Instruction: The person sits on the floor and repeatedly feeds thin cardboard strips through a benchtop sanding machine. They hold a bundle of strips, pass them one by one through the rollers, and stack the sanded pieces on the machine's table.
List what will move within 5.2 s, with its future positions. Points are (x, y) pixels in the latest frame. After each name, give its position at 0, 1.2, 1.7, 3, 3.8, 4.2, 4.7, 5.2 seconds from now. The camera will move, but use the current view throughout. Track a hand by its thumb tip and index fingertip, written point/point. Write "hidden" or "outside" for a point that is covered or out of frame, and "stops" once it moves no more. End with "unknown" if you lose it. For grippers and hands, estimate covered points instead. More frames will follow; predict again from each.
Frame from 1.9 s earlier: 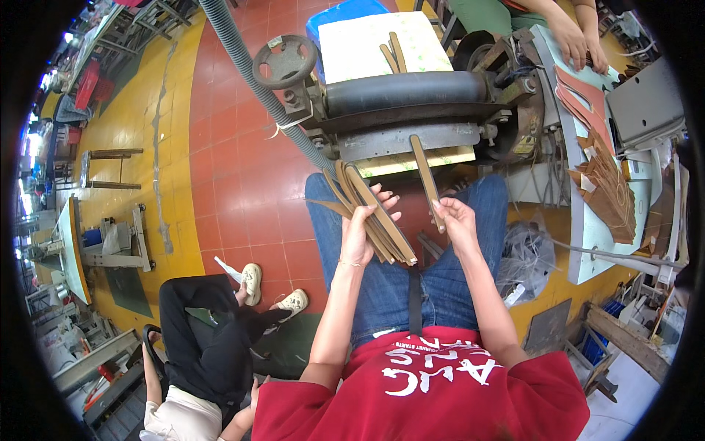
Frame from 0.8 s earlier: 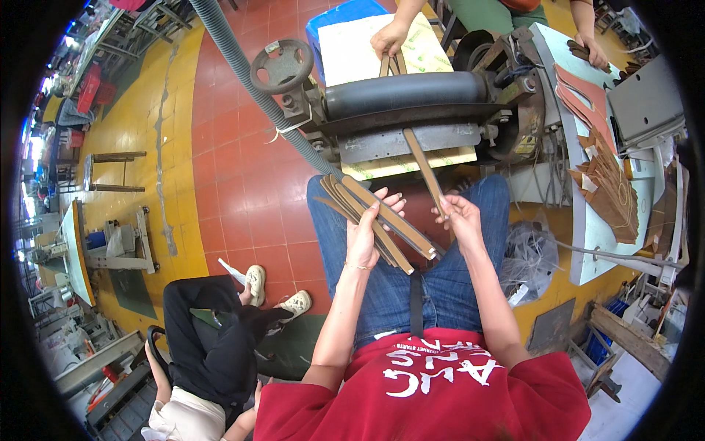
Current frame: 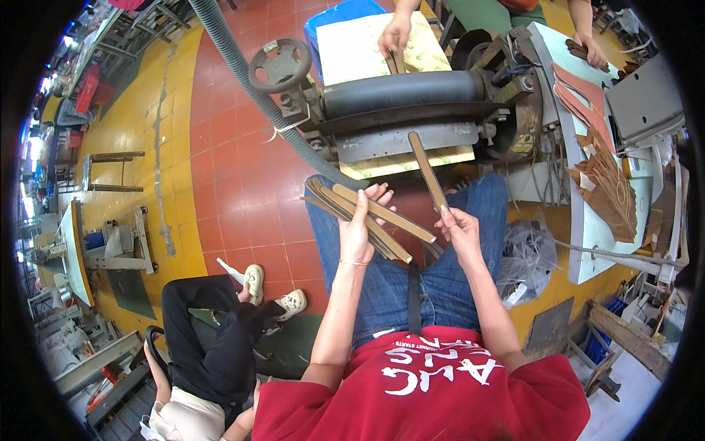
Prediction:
bunch of narrow brown strips: (358, 220) (366, 221) (372, 212) (365, 215) (363, 209) (362, 217) (369, 215) hidden
narrow brown strip: (386, 214) (426, 149) hidden hidden hidden hidden hidden hidden
narrow brown strip: hidden hidden (397, 195) (400, 64) hidden hidden hidden hidden
narrow brown strip: hidden hidden hidden hidden (386, 203) (423, 158) hidden hidden
narrow brown strip: hidden hidden hidden hidden hidden (366, 216) (383, 202) (424, 152)
left hand: (360, 192)/(375, 187) (359, 200)/(383, 184) (382, 194)/(387, 175) (355, 188)/(376, 176) (371, 189)/(385, 176) (348, 200)/(376, 177) (368, 188)/(382, 174) (359, 193)/(390, 192)
right hand: (444, 208)/(435, 213) (433, 163)/(424, 160) (416, 235)/(417, 232) (430, 206)/(427, 208) (415, 231)/(411, 232) (439, 171)/(427, 180) (419, 234)/(412, 232) (433, 175)/(425, 175)

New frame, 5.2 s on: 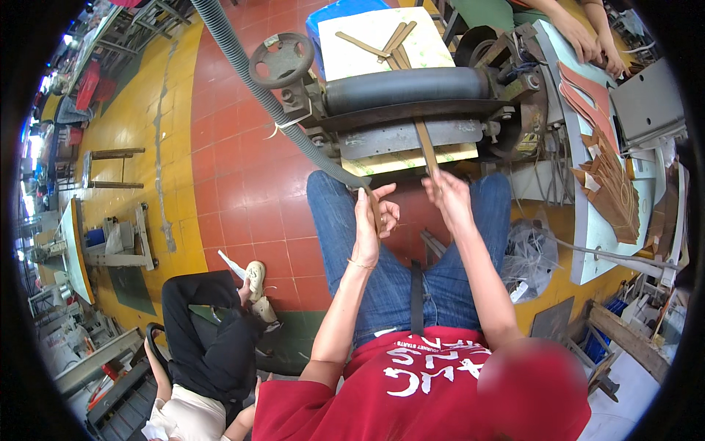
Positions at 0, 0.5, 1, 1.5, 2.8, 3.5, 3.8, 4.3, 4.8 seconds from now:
narrow brown strip: (374, 209) (398, 200) (416, 160) hidden hidden hidden hidden hidden hidden
banded bundle of wide brown strips: (611, 190) (611, 190) (611, 190) (611, 190) (611, 190) (611, 190) (600, 173) (601, 167) (613, 205)
left hand: (361, 190)/(393, 190) (395, 189)/(403, 189) (406, 171)/(416, 172) (385, 193)/(388, 193) (382, 191)/(383, 190) (389, 192)/(391, 190) (398, 186)/(398, 185) (396, 188)/(398, 188) (416, 205)/(418, 202)
right hand: (436, 173)/(428, 173) (412, 240)/(406, 240) (427, 196)/(414, 205) (398, 217)/(401, 220) (614, 175)/(616, 184) (607, 92)/(612, 84) (594, 174)/(612, 157) (584, 193)/(616, 135) (590, 205)/(630, 169)

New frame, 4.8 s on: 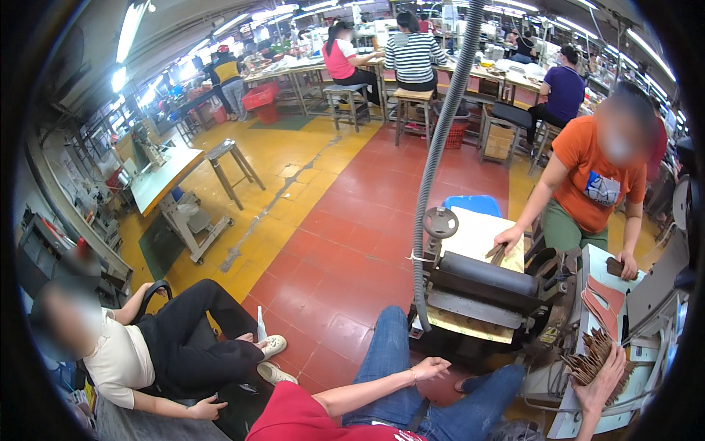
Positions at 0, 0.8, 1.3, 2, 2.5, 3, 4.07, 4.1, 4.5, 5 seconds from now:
banded bundle of wide brown strips: (596, 364) (451, 378) (445, 391) (430, 392) (418, 385) (444, 373) (449, 348) (449, 351) (532, 360) (598, 369)
yellow rubber band: hidden (459, 367) (460, 382) (535, 386) hidden hidden hidden hidden hidden hidden
left hand: (449, 363)/(450, 364) (441, 367)/(469, 369) (436, 384)/(451, 386) (408, 388)/(437, 387) (407, 375)/(430, 380) (424, 352)/(448, 357) (426, 375)/(458, 361) (424, 375)/(456, 360) (459, 373)/(457, 355) (466, 367)/(461, 355)
right hand: (582, 379)/(620, 343) outside/(463, 396) (468, 399)/(473, 403) (546, 373)/(537, 381) (600, 359)/(601, 365) (602, 367)/(608, 372) (435, 404)/(470, 388) (435, 405)/(470, 389) (509, 411)/(546, 381) (598, 369)/(608, 374)

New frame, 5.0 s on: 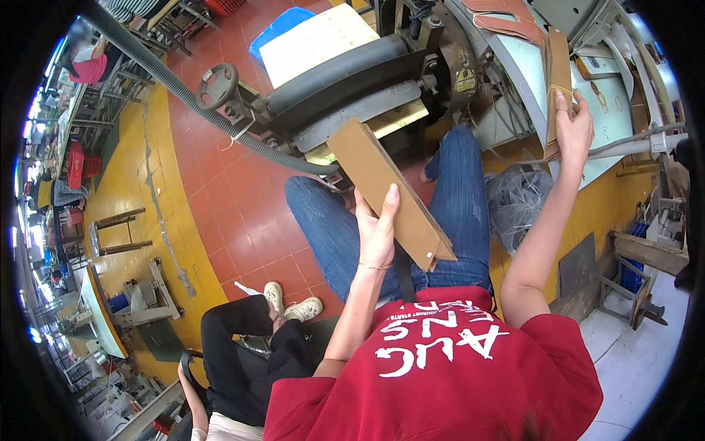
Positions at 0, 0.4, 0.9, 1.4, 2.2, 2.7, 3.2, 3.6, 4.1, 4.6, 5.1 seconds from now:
small stack of wide brown strips: (390, 194) (381, 192) (387, 192) (378, 193) (370, 198) (361, 200) (329, 221) (357, 218) (360, 193) (360, 208) (362, 196)
wide brown strip: hidden hidden hidden hidden hidden (387, 165) (384, 148) (322, 51) (322, 51) (322, 51) hidden
wide brown strip: hidden hidden hidden hidden hidden hidden hidden hidden (354, 176) (376, 122) (323, 50)
left hand: (394, 189)/(380, 177) (383, 180)/(370, 171) (378, 209)/(381, 167) (376, 201)/(397, 174) (372, 197)/(379, 177) (359, 199)/(371, 182) (313, 225)/(325, 187) (343, 221)/(360, 187) (362, 193)/(361, 178) (362, 205)/(370, 190) (368, 191)/(368, 178)
right hand: (560, 95)/(576, 97) (501, 144)/(522, 116) (426, 228)/(410, 196) (406, 224)/(395, 206) (398, 221)/(408, 196) (403, 213)/(412, 198) (400, 154)/(395, 155) (402, 134)/(394, 150) (388, 198)/(395, 191) (390, 120)/(399, 119) (388, 208)/(395, 197)

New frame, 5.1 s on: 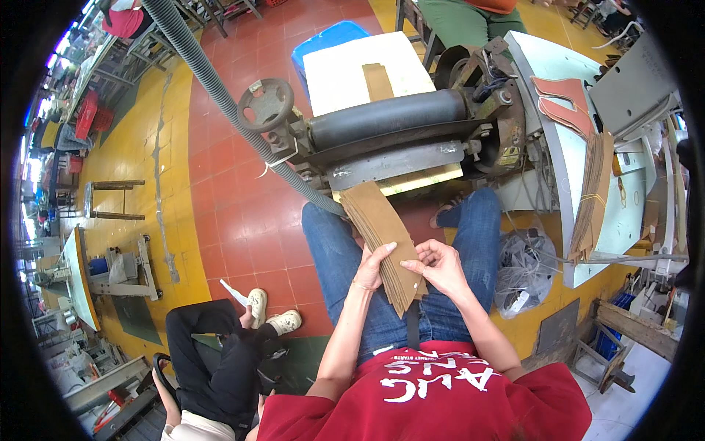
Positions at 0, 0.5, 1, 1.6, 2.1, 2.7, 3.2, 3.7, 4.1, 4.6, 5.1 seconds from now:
small stack of wide brown strips: (383, 246) (381, 250) (385, 250) (383, 247) (378, 244) (373, 265) (318, 277) (314, 280) (317, 275) (339, 261) (337, 276)
wide brown strip: (388, 237) (417, 191) (377, 84) (377, 84) (377, 84) hidden hidden hidden hidden hidden hidden
wide brown strip: hidden hidden hidden (387, 238) (412, 226) (417, 192) (379, 88) (379, 88) (379, 88) (379, 88) hidden
wide brown strip: hidden hidden hidden hidden hidden hidden hidden hidden hidden (344, 245) (405, 199)
left hand: (391, 244)/(391, 228) (384, 246)/(392, 229) (390, 248)/(395, 233) (392, 243)/(395, 231) (388, 244)/(390, 227) (370, 267)/(376, 235) (300, 273)/(303, 246) (294, 272)/(302, 252) (301, 268)/(302, 249) (352, 269)/(336, 243) (352, 282)/(338, 251)
right hand: (406, 264)/(413, 253) (428, 197)/(430, 197) (407, 245)/(409, 228) (406, 272)/(416, 255) (425, 254)/(434, 248) (427, 209)/(430, 209) (433, 243)/(436, 243) (423, 264)/(425, 261) (409, 260)/(414, 256) (391, 263)/(398, 255) (425, 234)/(424, 235)

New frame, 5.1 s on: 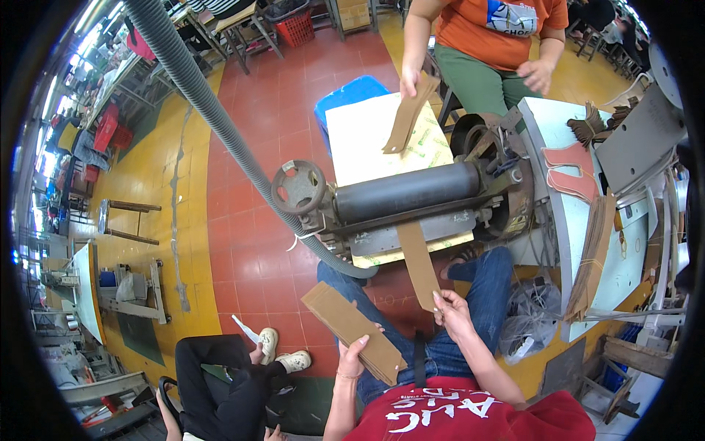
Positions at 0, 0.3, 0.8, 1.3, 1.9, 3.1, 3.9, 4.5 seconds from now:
small stack of wide brown strips: (354, 332) (358, 328) (375, 318) (384, 300) (376, 314) (375, 321) (381, 321) (384, 323)
wide brown strip: (419, 265) (392, 150) (392, 150) (392, 150) (392, 150) hidden hidden hidden
wide brown strip: hidden hidden hidden (387, 287) (428, 270) (394, 160) hidden hidden
wide brown strip: hidden hidden hidden hidden hidden (432, 259) (370, 161) (412, 159)
left hand: (367, 339)/(355, 308) (371, 335)/(360, 302) (390, 327)/(386, 302) (403, 309)/(401, 291) (383, 315)/(377, 283) (382, 320)/(379, 290) (382, 321)/(384, 297) (389, 329)/(388, 310)
right hand: (435, 294)/(435, 295) (429, 273)/(435, 265) (417, 316)/(411, 307) (415, 325)/(424, 307) (442, 273)/(442, 272) (444, 274)/(443, 276) (418, 164)/(418, 157) (407, 141)/(404, 131)

